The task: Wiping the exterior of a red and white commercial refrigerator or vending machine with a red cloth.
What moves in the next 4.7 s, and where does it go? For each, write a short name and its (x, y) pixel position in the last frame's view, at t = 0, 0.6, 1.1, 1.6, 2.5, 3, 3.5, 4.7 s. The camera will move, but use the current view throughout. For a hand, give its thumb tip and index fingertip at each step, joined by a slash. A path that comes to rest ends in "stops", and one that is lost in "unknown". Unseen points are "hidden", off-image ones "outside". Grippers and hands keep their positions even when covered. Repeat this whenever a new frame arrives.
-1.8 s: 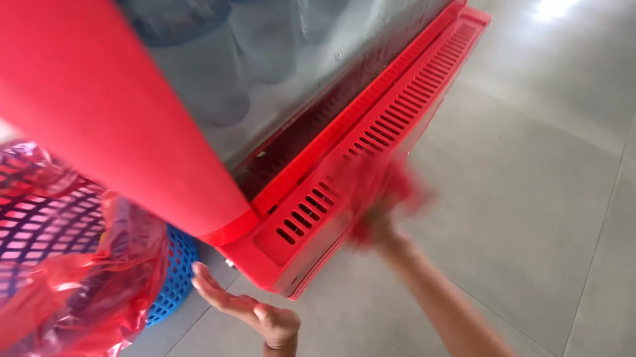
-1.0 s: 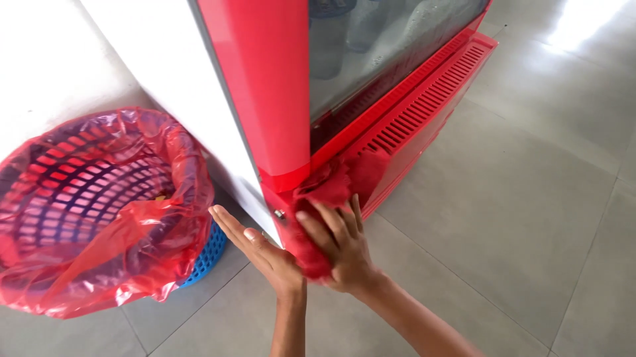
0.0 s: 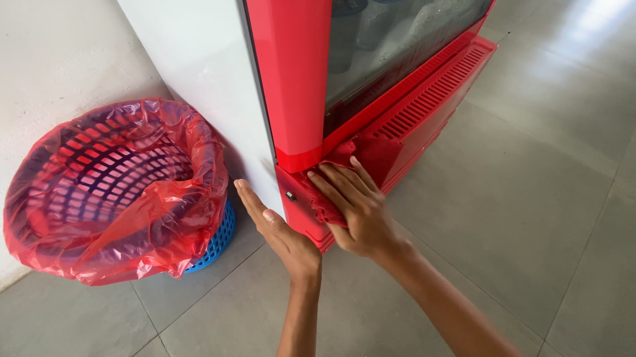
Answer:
red cleaning cloth: (350, 174) (449, 145) (333, 184) (319, 249) (402, 202) (399, 174) (420, 147) (415, 129)
left hand: (263, 212)/(236, 183) (252, 216)/(227, 185) (238, 219)/(219, 191) (236, 230)/(221, 201) (286, 220)/(275, 201) (323, 217)/(291, 199) (324, 220)/(290, 203) (327, 186)/(283, 159)
right hand: (334, 196)/(328, 163) (482, 130)/(458, 128) (310, 205)/(325, 167) (328, 258)/(323, 253) (404, 200)/(396, 213) (395, 176)/(387, 177) (393, 162)/(400, 138) (397, 151)/(397, 131)

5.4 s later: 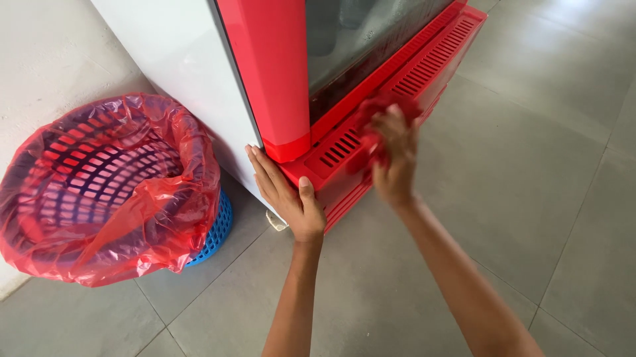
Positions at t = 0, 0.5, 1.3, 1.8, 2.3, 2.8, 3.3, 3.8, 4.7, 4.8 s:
red cleaning cloth: (383, 124) (370, 157) (348, 162) (472, 36) (501, 50) (418, 105) (369, 194) (380, 204) (291, 159) (273, 98)
left hand: (302, 176)/(253, 148) (297, 177)/(251, 148) (309, 178)/(256, 143) (312, 179)/(264, 147) (316, 177)/(268, 144) (326, 180)/(276, 146) (315, 187)/(267, 154) (278, 227)/(252, 197) (182, 171)/(166, 120) (130, 101)/(123, 56)
right hand: (370, 142)/(365, 126) (368, 167)/(364, 164) (346, 196)/(342, 177) (472, 46)/(474, 38) (486, 61)/(467, 54) (404, 140)/(410, 111) (397, 168)/(386, 158) (357, 218)/(356, 208) (328, 192)/(299, 164) (311, 146)/(281, 111)

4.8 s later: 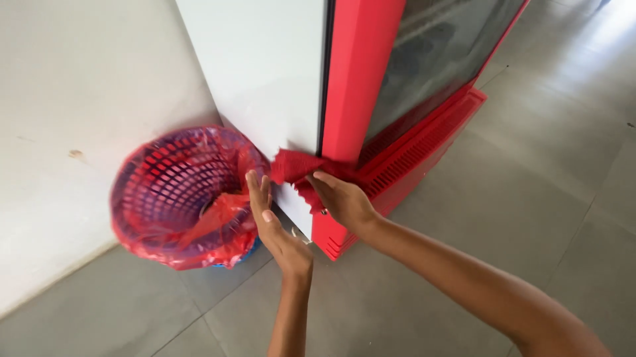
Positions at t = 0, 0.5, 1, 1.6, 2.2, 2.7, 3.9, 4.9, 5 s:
red cleaning cloth: (308, 173) (286, 218) (311, 166) hidden hidden hidden hidden outside outside
left hand: (262, 213)/(247, 177) (230, 125)/(217, 111) outside outside outside outside outside outside outside
right hand: (330, 205)/(312, 181) (294, 190)/(277, 198) (330, 130)/(314, 144) unknown

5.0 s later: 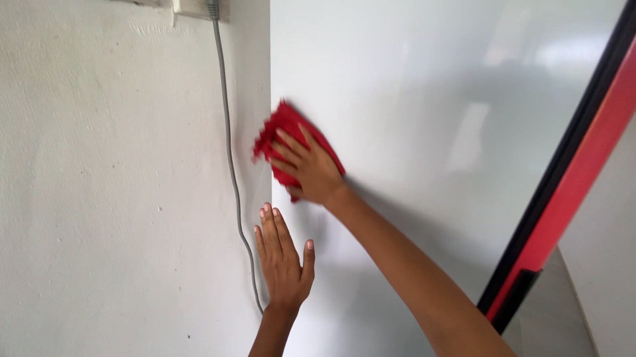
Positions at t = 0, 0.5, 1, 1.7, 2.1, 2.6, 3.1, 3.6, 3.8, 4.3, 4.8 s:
red cleaning cloth: (296, 147) (616, 197) (345, 176) (302, 184) (348, 309) (494, 292) (575, 332) outside outside (338, 297) (355, 289)
left hand: (308, 239)/(272, 211) (367, 243)/(336, 208) (338, 260)/(314, 229) (287, 288)/(262, 259) (285, 297)/(261, 267) (310, 309)/(299, 273) (322, 333)/(293, 295) outside/(282, 329) outside/(279, 330) outside/(266, 352) outside
right hand: (289, 190)/(276, 155) (508, 207)/(576, 195) (321, 208)/(323, 156) (280, 218)/(272, 174) (346, 322)/(316, 288) (446, 311)/(443, 265) outside/(495, 312) outside/(358, 333) outside/(346, 322) (327, 321)/(301, 288) (346, 337)/(319, 295)

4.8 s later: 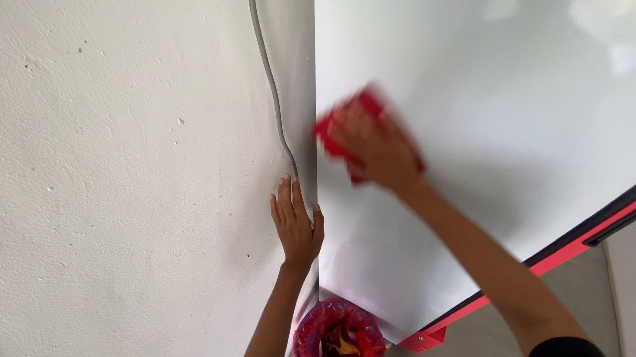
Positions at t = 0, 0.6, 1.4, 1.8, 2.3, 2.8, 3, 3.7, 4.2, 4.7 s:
red cleaning cloth: (366, 134) (360, 207) (436, 197) (457, 211) (432, 245) (506, 194) (573, 177) (446, 198) (419, 264) (613, 199)
left hand: (315, 206)/(297, 181) (347, 215)/(330, 187) (363, 162)/(341, 125) (368, 163)/(340, 123) (371, 168)/(342, 128) (373, 168)/(343, 128) (377, 173)/(347, 134) (358, 174)/(361, 133) (353, 197)/(348, 155) (411, 249)/(406, 216)
right hand: (350, 173)/(334, 135) (351, 223)/(330, 197) (413, 216)/(406, 181) (445, 250)/(420, 211) (422, 260)/(409, 231) (459, 240)/(455, 196) (488, 193)/(527, 153) (417, 241)/(408, 201) (412, 284)/(389, 254) (530, 219)/(569, 176)

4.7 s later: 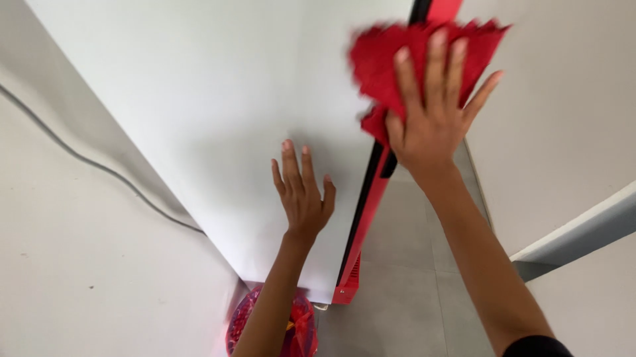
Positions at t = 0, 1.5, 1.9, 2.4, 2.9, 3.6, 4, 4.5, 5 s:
red cleaning cloth: (419, 74) (491, 66) (442, 36) (381, 13) (285, 5) outside outside outside outside
left hand: (320, 173)/(300, 147) (410, 15)/outside (374, 9)/outside outside outside (367, 8)/(386, 17) (384, 0)/outside outside outside
right hand: (383, 112)/(387, 68) (509, 46)/(489, 41) (452, 14)/(433, 14) outside/(370, 1) outside/(277, 0) outside (293, 2)/outside outside outside

